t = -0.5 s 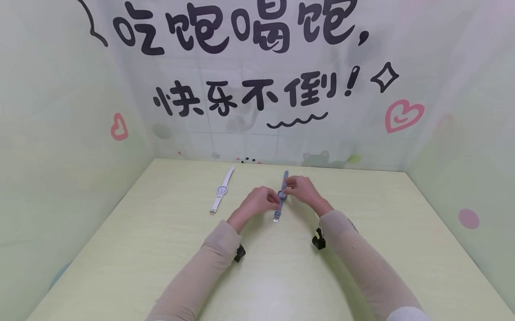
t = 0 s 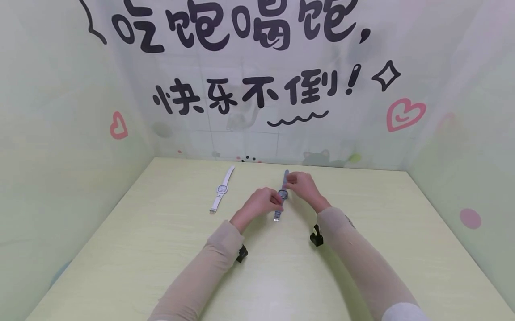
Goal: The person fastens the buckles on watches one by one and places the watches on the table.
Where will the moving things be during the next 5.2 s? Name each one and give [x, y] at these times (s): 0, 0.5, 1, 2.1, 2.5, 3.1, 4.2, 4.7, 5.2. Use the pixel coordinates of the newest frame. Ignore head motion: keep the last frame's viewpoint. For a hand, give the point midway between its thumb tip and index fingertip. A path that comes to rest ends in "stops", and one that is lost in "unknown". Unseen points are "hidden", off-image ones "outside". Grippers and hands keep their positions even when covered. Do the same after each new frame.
blue-gray strap watch: [282, 193] [282, 193] [284, 193] [282, 193] [283, 193] [283, 193] [280, 185] [280, 182] [280, 180]
left hand: [276, 207] [276, 207] [276, 210] [275, 214] [275, 214] [275, 213] [275, 195] [274, 187] [269, 180]
right hand: [278, 181] [278, 181] [280, 181] [277, 183] [277, 184] [278, 179] [278, 168] stops

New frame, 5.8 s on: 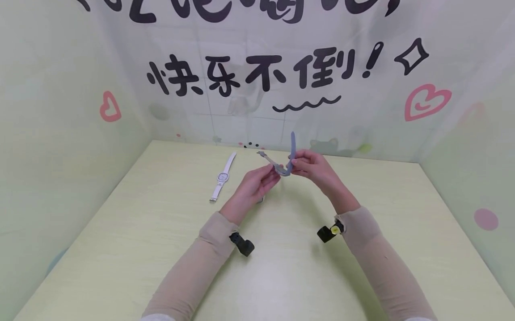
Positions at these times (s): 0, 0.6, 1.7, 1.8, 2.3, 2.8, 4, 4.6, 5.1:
left hand: [267, 165] [267, 164] [245, 153] [245, 153] [243, 152] [242, 152] [246, 155] [255, 155] [261, 157]
right hand: [284, 161] [287, 157] [294, 151] [294, 151] [292, 152] [286, 157] [282, 162] [285, 164] [284, 169]

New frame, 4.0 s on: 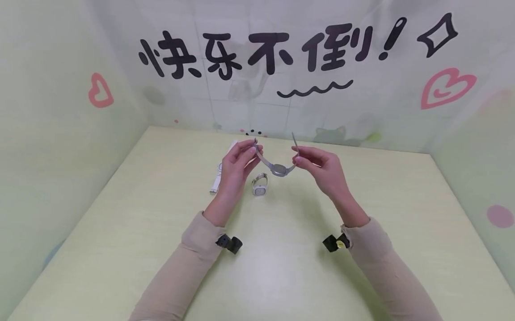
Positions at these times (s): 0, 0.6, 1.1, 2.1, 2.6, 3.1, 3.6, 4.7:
blue-gray strap watch: [279, 169] [284, 170] [286, 171] [290, 173] [290, 174] [289, 177] [290, 178] [287, 171]
left hand: [248, 146] [257, 147] [264, 148] [275, 155] [279, 156] [285, 158] [289, 162] [290, 167]
right hand: [286, 154] [290, 156] [288, 161] [289, 165] [287, 165] [289, 164] [290, 159] [291, 164]

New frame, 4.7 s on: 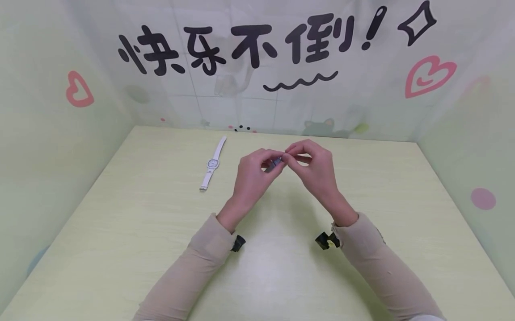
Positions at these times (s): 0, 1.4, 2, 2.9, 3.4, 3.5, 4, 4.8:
left hand: [278, 160] [275, 168] [275, 165] [273, 164] stops
right hand: [279, 156] [288, 149] [283, 159] [281, 158] [281, 159] [281, 159] [280, 161] [276, 165]

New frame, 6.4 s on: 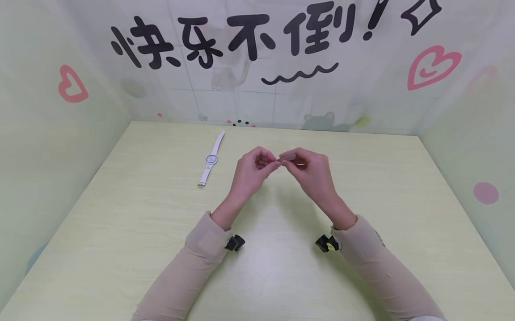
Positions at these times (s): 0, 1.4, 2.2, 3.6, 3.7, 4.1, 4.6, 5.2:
blue-gray strap watch: [279, 161] [275, 169] [276, 177] [274, 177] stops

